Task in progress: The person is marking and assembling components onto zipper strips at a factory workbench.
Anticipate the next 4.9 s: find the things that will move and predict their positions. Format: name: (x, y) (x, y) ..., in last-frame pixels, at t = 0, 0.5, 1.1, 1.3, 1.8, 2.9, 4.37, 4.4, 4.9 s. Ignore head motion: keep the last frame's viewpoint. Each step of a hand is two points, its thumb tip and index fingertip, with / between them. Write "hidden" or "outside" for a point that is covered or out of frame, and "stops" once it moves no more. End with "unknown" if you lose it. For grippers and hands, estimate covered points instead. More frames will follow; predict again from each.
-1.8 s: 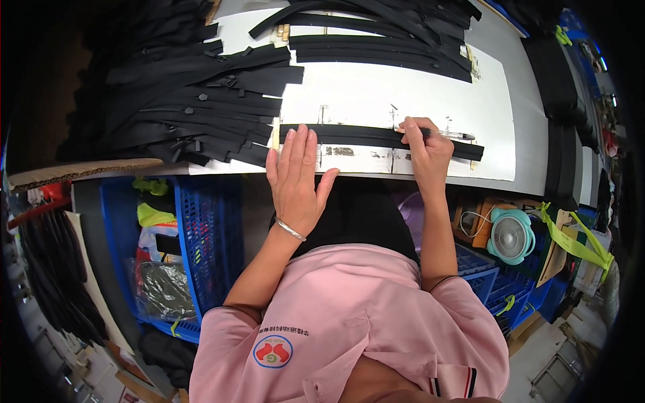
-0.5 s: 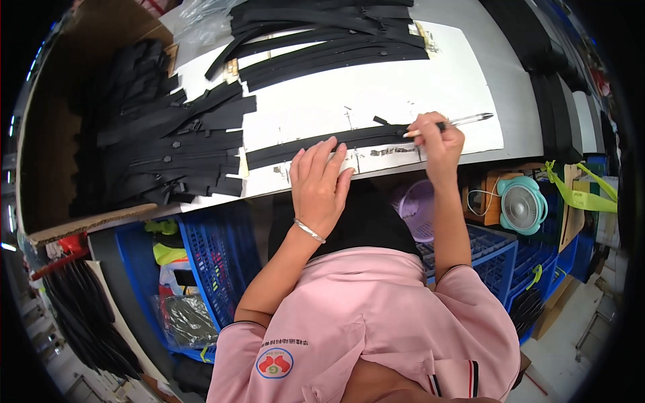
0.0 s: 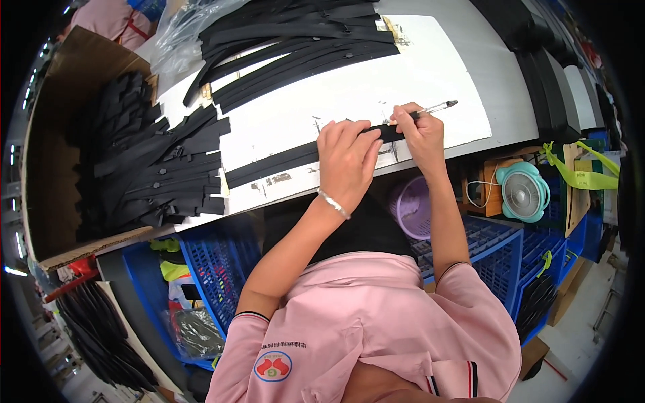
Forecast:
clear marking pen with black grip: (425, 111) (424, 116) (448, 121) (452, 119) (443, 115) (426, 163) (303, 148) stops
black zipper strip: (321, 150) (321, 150) (323, 144) (314, 100) (326, 97) stops
black zipper strip: hidden hidden hidden hidden (141, 153) (323, 146) stops
left hand: (374, 146)/(373, 134) (379, 139)/(380, 131) (374, 160)/(368, 132) (365, 122)/(355, 95) (181, 141)/(178, 127) (314, 182)/(293, 152) unknown
right hand: (397, 110)/(392, 119) (396, 116)/(393, 124) (421, 115)/(414, 122) (424, 112)/(417, 118) (415, 108)/(408, 115) (413, 143)/(416, 125) (267, 153)/(273, 151) (269, 153)/(274, 151) (273, 161)/(280, 165)

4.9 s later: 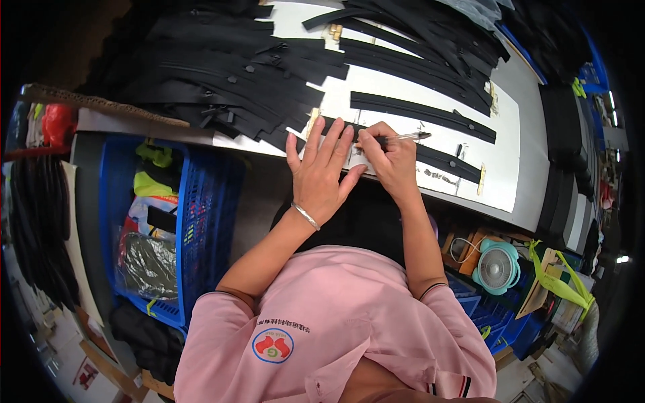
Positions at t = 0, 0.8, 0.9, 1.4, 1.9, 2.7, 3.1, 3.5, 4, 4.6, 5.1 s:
clear marking pen with black grip: (395, 139) (449, 153) (449, 153) (442, 152) (500, 171) (475, 163) (477, 163) (489, 156) (488, 191) (478, 197) (461, 156)
left hand: (359, 168)/(349, 132) (403, 189)/(404, 154) (400, 186)/(404, 155) (397, 183)/(402, 155) (393, 182)/(400, 154) (447, 169)/(451, 162) (446, 168)/(450, 162) (446, 164)/(450, 157) (461, 193)/(459, 184) (444, 207)/(439, 202) (393, 161)/(393, 138)
right hand: (366, 135)/(366, 141) (428, 138)/(423, 144) (427, 138)/(423, 144) (421, 143)/(417, 151) (482, 157)/(473, 162) (464, 150)/(457, 158) (464, 156)/(457, 162) (470, 151)/(462, 156) (468, 173)/(468, 178) (474, 185)/(470, 188) (447, 158)/(453, 142)

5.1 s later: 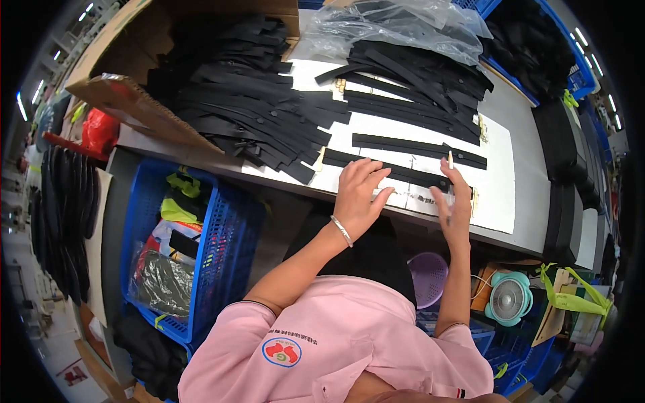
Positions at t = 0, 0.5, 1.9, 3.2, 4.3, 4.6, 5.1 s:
clear marking pen with black grip: (450, 181) (436, 113) (430, 218) (413, 174) (396, 179) (396, 180) (395, 184)
black zipper strip: (421, 148) (416, 95) (429, 99) hidden hidden hidden hidden
black zipper strip: (399, 173) (410, 103) (414, 108) stops
black zipper strip: hidden hidden (365, 165) (400, 180) stops
left hand: (389, 189)/(388, 170) (380, 185)/(383, 174) (405, 198)/(414, 182) (360, 203)/(355, 168) unknown
right hand: (438, 185)/(442, 170) (423, 114)/(429, 98) (419, 214)/(433, 196) (396, 170)/(393, 163) (368, 167)/(372, 166) (366, 174)/(371, 173) (367, 179)/(370, 176)

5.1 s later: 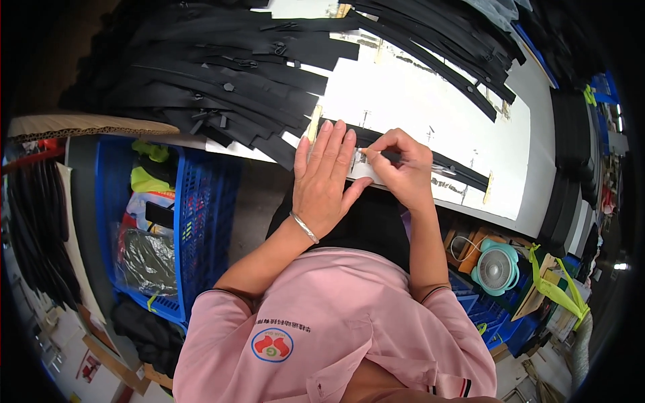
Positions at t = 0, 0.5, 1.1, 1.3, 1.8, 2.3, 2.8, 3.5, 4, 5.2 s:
clear marking pen with black grip: (407, 163) (466, 172) (458, 167) (458, 167) (455, 170) (457, 173) (497, 187) (489, 181) (489, 183) (458, 384)
left hand: (362, 180)/(352, 134) (359, 178)/(347, 133) (360, 175)/(350, 131) (399, 181)/(406, 151) (415, 162)/(416, 158) (412, 160)/(414, 157) (411, 159)/(413, 157) (451, 175)/(455, 171) (451, 173)/(454, 169) (450, 170)/(452, 166)
right hand: (372, 152)/(377, 149) (438, 153)/(438, 155) (431, 152)/(432, 153) (432, 152)/(432, 153) (433, 150)/(434, 152) (427, 161)/(428, 163) (473, 171)/(469, 173) (473, 166)/(468, 170) (470, 173)/(466, 177) (496, 394)/(502, 388)

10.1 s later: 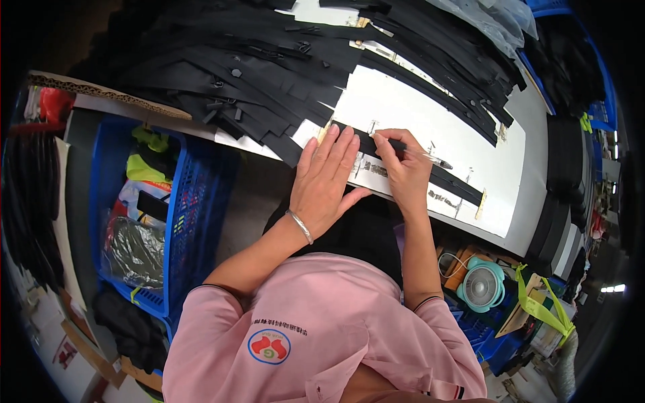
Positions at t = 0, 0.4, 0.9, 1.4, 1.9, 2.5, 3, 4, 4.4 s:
clear marking pen with black grip: (412, 151) (409, 154) (437, 171) (457, 176) (453, 175) (450, 176) (492, 196) (479, 188) (498, 208)
black zipper strip: (413, 163) (413, 163) (413, 163) (413, 163) (413, 163) (413, 163) (413, 163) (413, 163) (421, 140)
left hand: (363, 191)/(356, 138) (362, 191)/(355, 139) (359, 190)/(352, 138) (358, 189)/(352, 138) (412, 176)/(415, 165) (410, 171)/(411, 167) (418, 173)/(421, 169) (446, 186)/(449, 182) (444, 182)/(454, 155)
right hand: (377, 139)/(378, 137) (376, 146)/(376, 146) (401, 156)/(399, 156) (434, 159)/(433, 161) (430, 159)/(431, 162) (428, 170)/(426, 172) (472, 181)/(467, 182) (461, 183)/(456, 185) (482, 191)/(477, 190)

